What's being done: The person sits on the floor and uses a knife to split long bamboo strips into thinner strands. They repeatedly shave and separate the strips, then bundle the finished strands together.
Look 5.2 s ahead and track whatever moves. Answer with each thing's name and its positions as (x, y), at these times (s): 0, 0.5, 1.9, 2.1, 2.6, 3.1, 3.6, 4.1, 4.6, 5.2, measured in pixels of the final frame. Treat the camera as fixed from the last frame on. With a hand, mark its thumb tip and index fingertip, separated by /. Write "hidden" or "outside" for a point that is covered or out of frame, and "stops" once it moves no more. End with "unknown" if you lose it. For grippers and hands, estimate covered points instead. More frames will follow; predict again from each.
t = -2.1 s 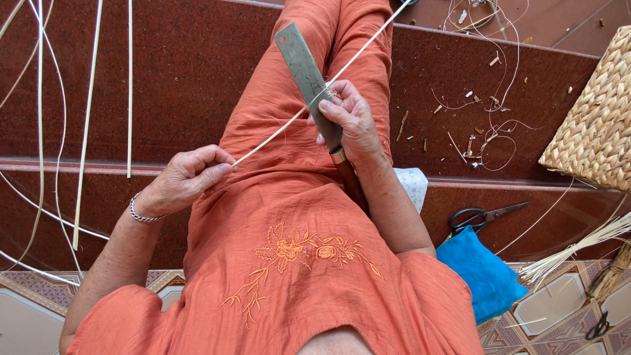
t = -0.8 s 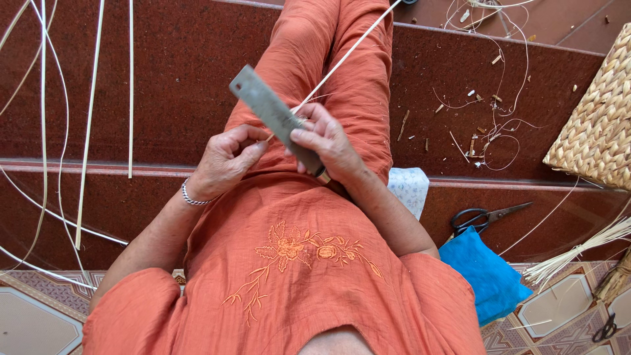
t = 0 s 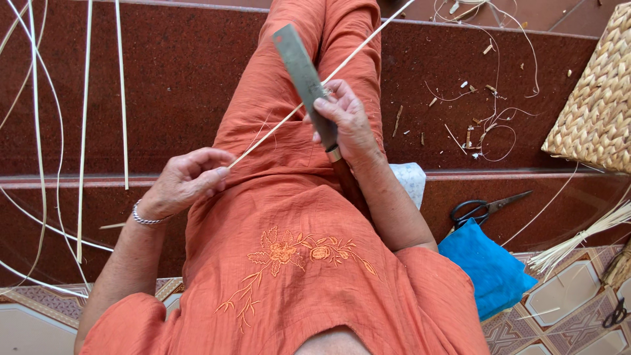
cleaver knife with wooden handle: (317, 106) (312, 114) (361, 122) (364, 117) (386, 123) (414, 108) (434, 109) (400, 129) (384, 107) (377, 131)
long bamboo strip: (320, 87) (321, 93) hidden (27, 30) (117, 36) (159, 76) (194, 72) (235, 117) (225, 102) (228, 99)
left hand: (224, 172)/(231, 167) (219, 131)/(222, 139) unknown
right hand: (320, 100)/(323, 91) (316, 109)/(317, 100) (363, 97)/(359, 75) (368, 92)/(351, 73) (401, 102)/(375, 87) (406, 95)/(396, 78) (392, 104)/(389, 96) (367, 132)/(363, 101) (403, 141)/(361, 106) (395, 172)/(348, 126)

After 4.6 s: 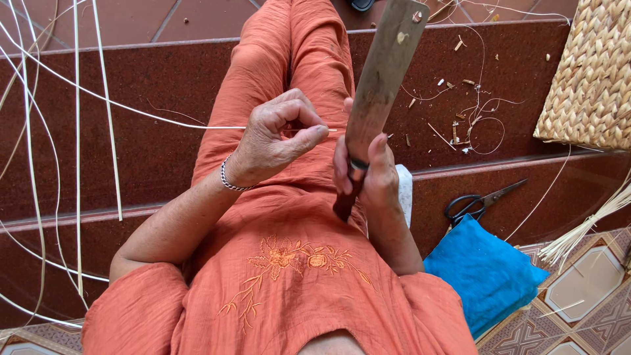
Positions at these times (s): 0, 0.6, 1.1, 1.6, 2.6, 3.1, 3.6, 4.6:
cleaver knife with wooden handle: (370, 113) (365, 135) (371, 138) (371, 138) (365, 144) (361, 140) (355, 132) (376, 127)
long bamboo strip: (227, 127) (230, 124) (231, 127) (231, 127) (238, 117) (237, 121) (233, 127) (235, 127)
left hand: (324, 134)/(316, 134) (332, 143)/(324, 140) (332, 147)/(326, 144) (332, 147)/(326, 145) (335, 155)/(325, 148) (331, 155)/(321, 150) (325, 151)/(324, 144) (320, 150)/(317, 142)
right hand: (390, 142)/(350, 115) (385, 170)/(339, 134) (390, 174)/(337, 141) (390, 175)/(337, 142) (382, 181)/(333, 148) (380, 178)/(330, 155) (376, 167)/(330, 142) (393, 158)/(338, 141)

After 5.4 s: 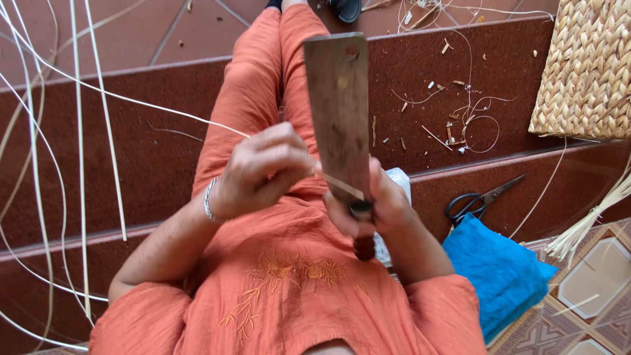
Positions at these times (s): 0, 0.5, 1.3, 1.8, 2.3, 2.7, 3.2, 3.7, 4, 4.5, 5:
cleaver knife with wooden handle: (343, 143) (361, 187) (413, 313) (412, 84) (453, 62) (471, 52) (439, 35) (432, 23) (488, 59) (324, 89) (326, 82)
long bamboo strip: (232, 130) (220, 207) (241, 141) (239, 142) (220, 153) (227, 125) (223, 127) (224, 106) (198, 112) (215, 119) (212, 133)
left hand: (311, 174)/(311, 169) (306, 318)/(302, 316) (281, 254)/(292, 227) (302, 233)/(312, 219) (313, 185)/(318, 174) (311, 167)/(309, 159) (305, 148)/(309, 139) (297, 130)/(299, 124) (279, 111)/(279, 106) (307, 118)/(295, 117) (300, 119)/(294, 122)
right hand: (386, 171)/(319, 178) (417, 352)/(376, 341) (453, 300)/(372, 305) (454, 118)/(374, 118) (497, 70)/(426, 70) (508, 58)/(443, 56) (468, 34)/(422, 30) (457, 22)/(417, 19) (503, 74)/(427, 47) (347, 118)/(316, 118) (338, 113)/(328, 117)

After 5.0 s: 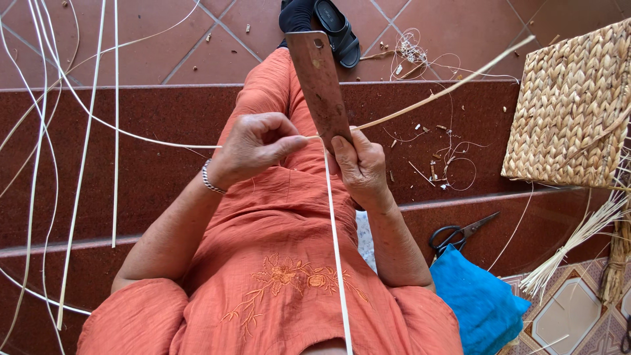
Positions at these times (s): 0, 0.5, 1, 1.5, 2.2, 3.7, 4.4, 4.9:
cleaver knife with wooden handle: (328, 113) (352, 94) (357, 88) (362, 79) (379, 79) (417, 255) (289, 213) (467, 104)
long bamboo strip: (222, 147) (232, 130) (231, 116) (219, 106) (210, 88) (208, 281) (136, 258) (162, 192)
left hand: (302, 142)/(296, 145) (301, 131)/(301, 127) (292, 124)/(296, 120) (289, 106)/(291, 104) (282, 79)/(281, 78) (324, 320)/(341, 314) (249, 269)/(250, 252) (303, 216)/(295, 207)
right hand: (336, 140)/(327, 143) (353, 110)/(341, 114) (358, 94)/(345, 100) (362, 76)/(350, 81) (381, 60)/(366, 66) (381, 310)/(344, 307) (345, 320)/(334, 311) (431, 166)/(396, 162)

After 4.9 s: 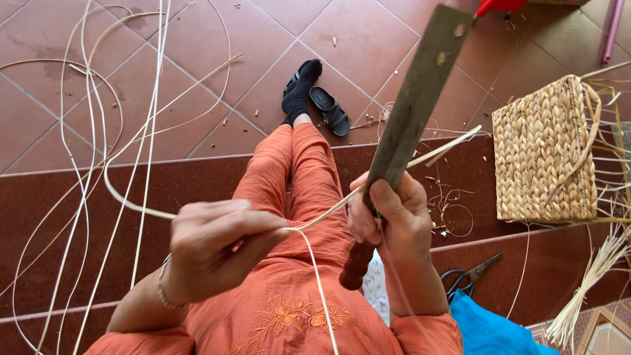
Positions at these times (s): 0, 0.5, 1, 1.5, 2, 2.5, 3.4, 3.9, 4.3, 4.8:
cleaver knife with wooden handle: (399, 143) (402, 116) (366, 128) (380, 125) (388, 144) (329, 154) (357, 148) (376, 187) (363, 185) (371, 209)
long bamboo strip: (177, 217) (208, 173) (242, 159) (229, 168) (222, 170) (232, 176) (234, 164) (287, 115) (300, 109) (293, 122)
left hand: (284, 235)/(277, 226) (282, 194)/(278, 190) (299, 199)/(298, 193) (293, 187)/(290, 182) (291, 174)/(287, 170) (295, 180)/(289, 179) (286, 152)/(288, 150) (290, 117)/(290, 116) (299, 113)/(300, 111) (293, 128)/(295, 123)
right hand: (384, 191)/(358, 191) (395, 151)/(375, 151) (382, 134)/(368, 135) (388, 129)/(375, 131) (401, 159)/(369, 150) (333, 176)/(323, 175) (360, 164)/(346, 160) (364, 196)/(367, 194) (344, 196)/(362, 175) (360, 148)/(336, 148)

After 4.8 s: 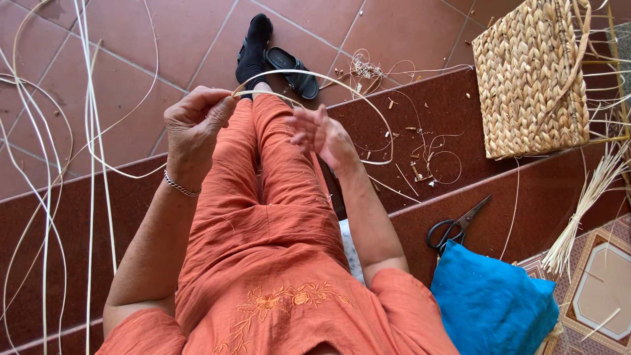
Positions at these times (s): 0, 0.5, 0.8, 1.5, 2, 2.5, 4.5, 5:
long bamboo strip: (232, 95) (200, 121) (235, 152) (199, 145) (173, 133) (169, 125) hidden hidden
left hand: (233, 102)/(234, 96) (201, 128)/(203, 125) (225, 152)/(225, 152) (197, 150)/(200, 144) (172, 139)/(174, 133) (175, 126)/(179, 121) unknown
right hand: (321, 109)/(296, 113) (293, 128)/(292, 136) (333, 120)/(331, 129) (353, 120)/(345, 123) (341, 125)/(344, 121) (285, 120)/(279, 116) (487, 145)/(484, 147) (545, 172)/(545, 166)

